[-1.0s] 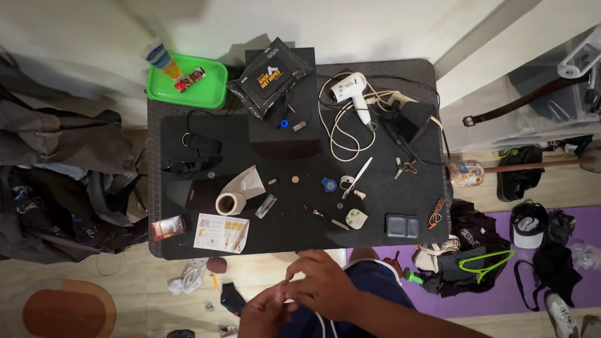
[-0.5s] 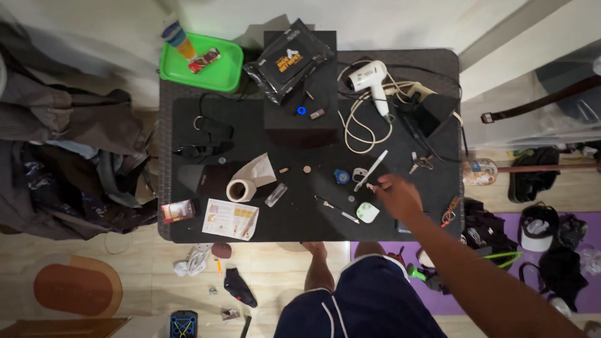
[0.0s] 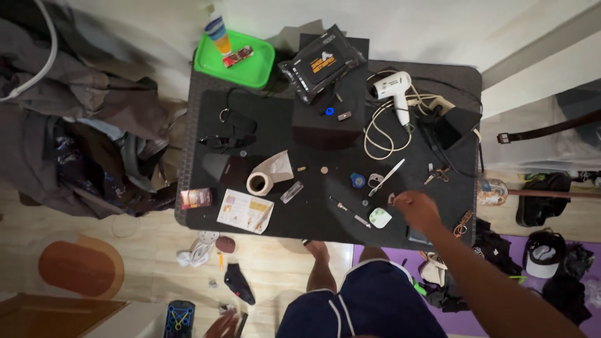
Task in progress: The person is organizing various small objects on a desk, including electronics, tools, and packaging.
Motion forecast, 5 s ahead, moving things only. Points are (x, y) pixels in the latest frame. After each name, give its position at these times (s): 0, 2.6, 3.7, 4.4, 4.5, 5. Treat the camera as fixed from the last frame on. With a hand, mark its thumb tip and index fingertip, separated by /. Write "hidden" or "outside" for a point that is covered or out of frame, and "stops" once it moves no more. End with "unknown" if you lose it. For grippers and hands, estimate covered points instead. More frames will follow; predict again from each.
right hand: (394, 207)/(393, 207) (460, 281)/(455, 275) (426, 216)/(408, 202) outside outside/(301, 334) (391, 310)/(388, 301)

